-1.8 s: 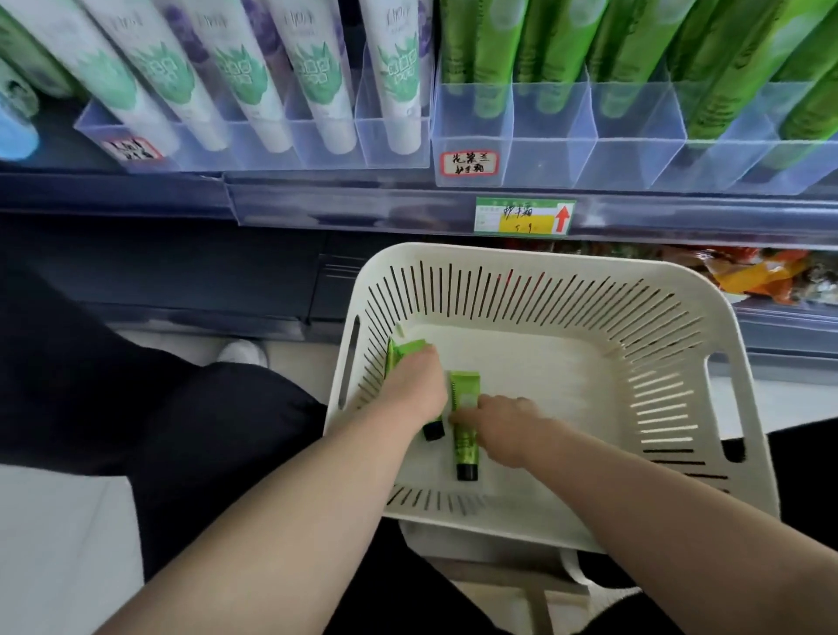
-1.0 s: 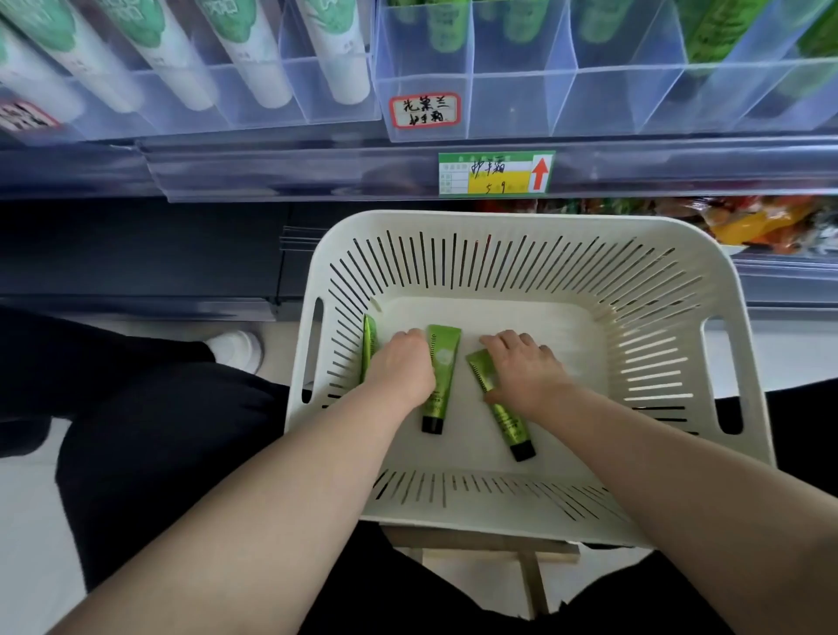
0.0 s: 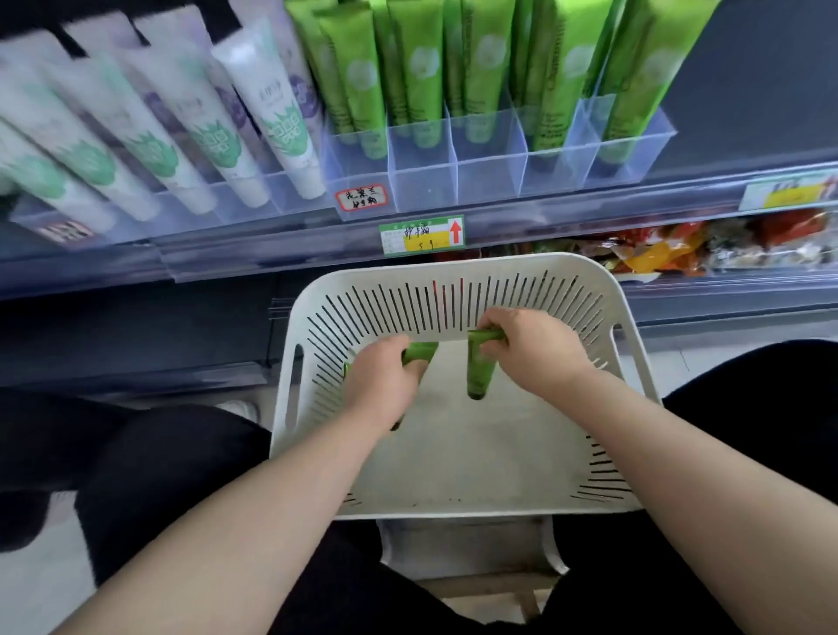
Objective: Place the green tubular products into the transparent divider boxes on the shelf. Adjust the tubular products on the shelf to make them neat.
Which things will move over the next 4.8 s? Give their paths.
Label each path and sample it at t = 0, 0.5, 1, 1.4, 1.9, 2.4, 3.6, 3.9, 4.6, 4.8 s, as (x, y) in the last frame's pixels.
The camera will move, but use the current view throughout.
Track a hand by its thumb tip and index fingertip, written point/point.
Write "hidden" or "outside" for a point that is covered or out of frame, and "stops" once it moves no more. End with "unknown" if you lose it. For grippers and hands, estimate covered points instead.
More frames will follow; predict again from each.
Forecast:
green tube with black cap: (482, 361) (515, 144) (492, 121) (498, 113) (505, 108) stops
green tube with black cap: (411, 373) (431, 208) (411, 26) (432, 101) (436, 112) stops
green tube with black cap: (348, 372) (348, 372) (348, 372) (348, 372) (348, 372) (348, 372) (385, 406) (409, 403) (415, 403) (426, 381)
left hand: (425, 357)/(418, 365) (425, 169)/(415, 159) outside (411, 52)/(412, 14) (375, 46)/outside (366, 325)/(374, 296) (384, 416)/(388, 407) (394, 415)/(396, 409) (424, 401)/(414, 399) (436, 378)/(428, 360)
right hand: (486, 337)/(477, 330) (559, 79)/(547, 40) (522, 50)/(498, 8) (531, 62)/outside (513, 165)/(486, 95) (443, 359)/(438, 321) (449, 388)/(447, 365) (451, 393)/(449, 369) (463, 402)/(461, 378) (467, 390)/(463, 359)

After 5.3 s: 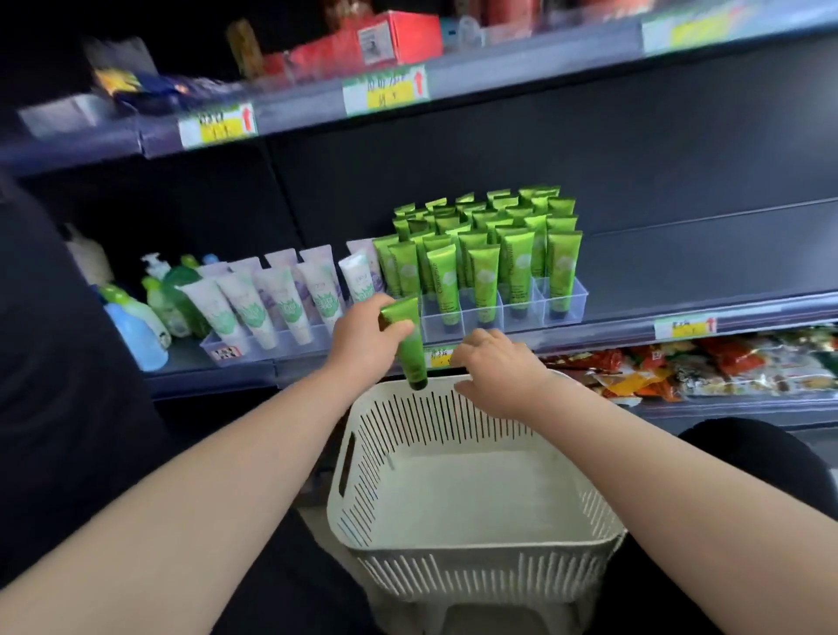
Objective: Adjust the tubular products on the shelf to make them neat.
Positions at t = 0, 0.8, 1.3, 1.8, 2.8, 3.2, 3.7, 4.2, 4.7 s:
green tube with black cap: (409, 342) (406, 278) (409, 283) (413, 307) stops
left hand: (411, 322)/(403, 304) (395, 253)/(392, 236) (397, 255)/(398, 239) (471, 203)/(480, 196) (565, 211)/(567, 207) (570, 211)/(559, 217) (536, 213)/(533, 218) (551, 207)/(552, 213) (513, 190)/(517, 192)
right hand: (453, 380)/(451, 357) (495, 307)/(484, 289) (500, 316)/(490, 298) (558, 284)/(542, 274) (577, 242)/(573, 226) (615, 247)/(589, 227) (616, 235)/(594, 217) (621, 237)/(594, 216) (553, 211)/(546, 199)

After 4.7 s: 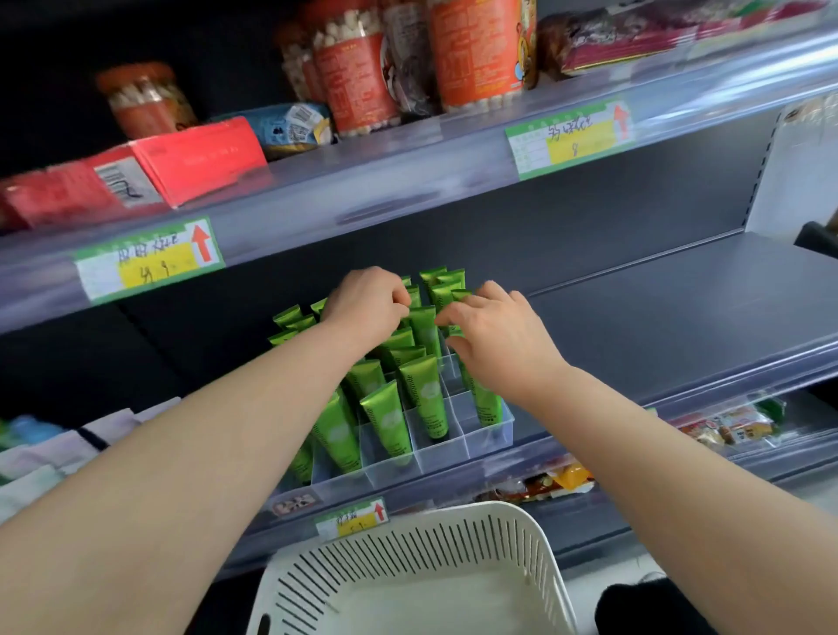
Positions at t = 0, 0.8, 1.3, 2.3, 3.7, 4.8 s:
left hand: (402, 304)/(408, 305) (409, 354)/(412, 342) (422, 338)/(420, 340) (405, 318)/(409, 315) (364, 351)/(369, 351) (357, 333)/(359, 328)
right hand: (451, 337)/(441, 320) (422, 347)/(428, 357) (464, 344)/(430, 328) (461, 329)/(433, 312) (379, 403)/(384, 363) (387, 345)/(384, 352)

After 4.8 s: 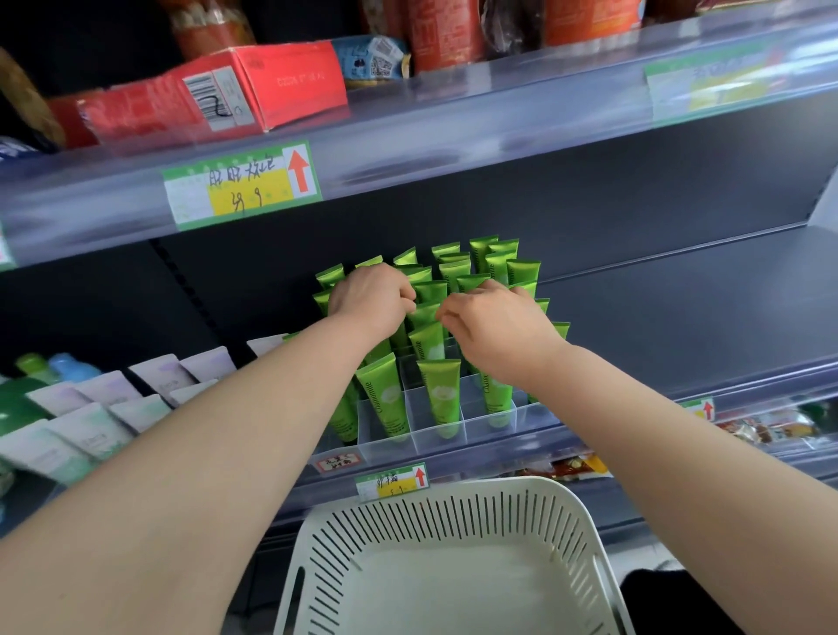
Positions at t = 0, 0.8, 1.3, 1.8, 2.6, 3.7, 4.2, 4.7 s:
left hand: (412, 295)/(412, 291) (342, 309)/(362, 301) (361, 321)/(378, 320) (344, 309)/(354, 300) (350, 298)/(365, 297) (283, 320)/(296, 309) (329, 332)/(331, 335) (298, 328)/(309, 328)
right hand: (451, 309)/(444, 316) (389, 356)/(369, 361) (427, 327)/(398, 318) (408, 330)/(403, 335) (396, 326)/(384, 321) (324, 345)/(331, 353) (364, 338)/(341, 333) (363, 330)/(363, 334)

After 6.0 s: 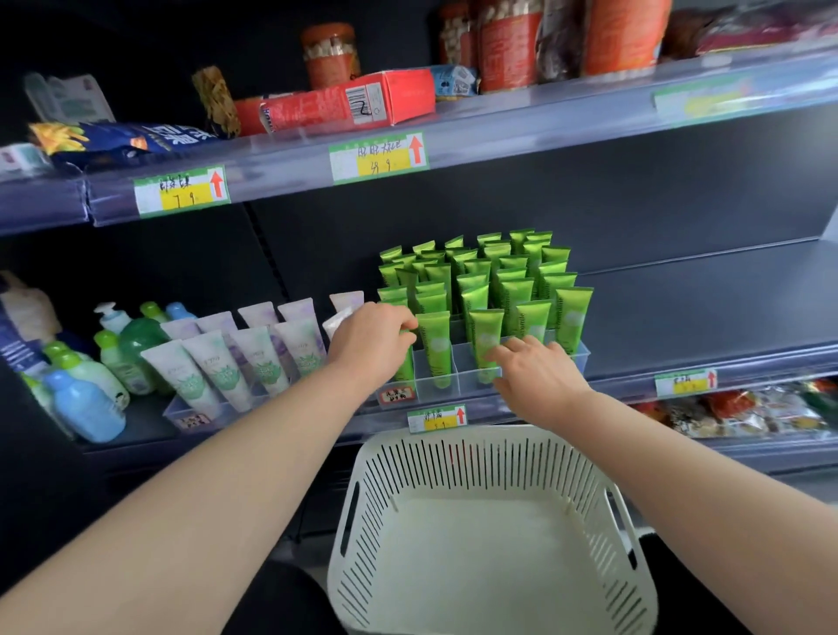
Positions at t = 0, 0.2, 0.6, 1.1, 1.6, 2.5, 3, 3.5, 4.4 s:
transparent divider box of green tubes: (482, 372) (482, 372) (481, 372) (484, 372) (484, 374) (526, 365) (574, 355) (611, 349) (678, 336)
left hand: (411, 326)/(416, 320) (388, 367)/(398, 356) (380, 399)/(386, 380) (387, 403)/(391, 385) (388, 407)/(393, 386) (434, 399)/(440, 379) (484, 387)/(492, 373) (540, 376)/(534, 364) (615, 361)/(607, 343)
right hand: (492, 373)/(488, 351) (505, 387)/(498, 363) (503, 402)/(502, 370) (499, 400)/(499, 364) (504, 392)/(505, 369) (543, 378)/(554, 355) (595, 369)/(608, 346) (631, 364)/(647, 341) (703, 355)/(723, 330)

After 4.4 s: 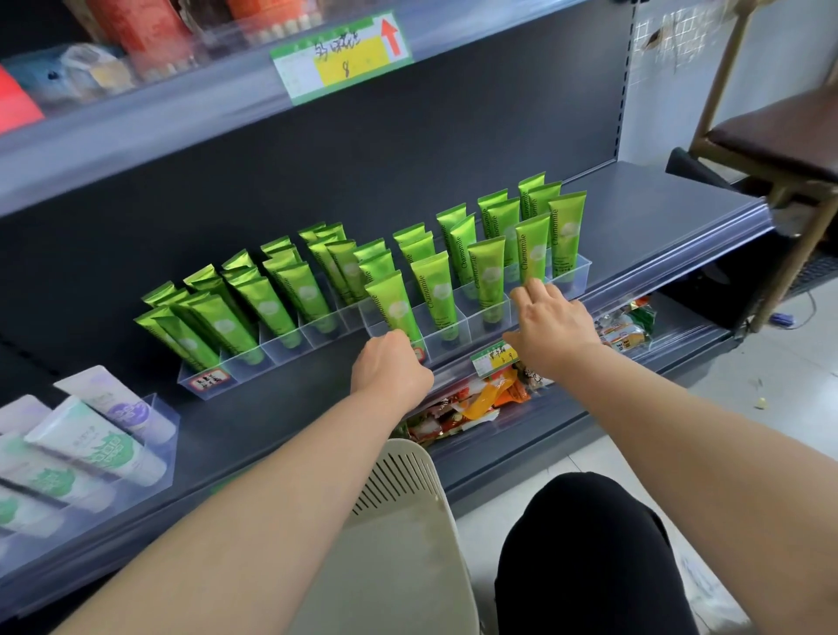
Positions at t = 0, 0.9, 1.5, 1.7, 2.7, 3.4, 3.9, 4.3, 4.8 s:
transparent divider box of green tubes: (479, 310) (507, 290) stops
transparent divider box of green tubes: (278, 343) (278, 343) (278, 343) (278, 343) (286, 341) (286, 344) (282, 372) (281, 398) (280, 412)
left hand: (409, 366)/(405, 343) (444, 347)/(439, 323) (395, 378)/(402, 337) (339, 389)/(343, 355) (244, 394)/(229, 351) (232, 404)/(232, 358) (254, 412)/(225, 380) (246, 452)/(221, 416) (227, 477)/(215, 438)
right hand: (500, 328)/(515, 295) (515, 317)/(527, 285) (458, 361)/(473, 336) (394, 396)/(399, 365) (302, 356)/(317, 316) (303, 354)/(321, 325) (295, 384)/(320, 350) (297, 417)/(320, 379) (292, 436)/(319, 394)

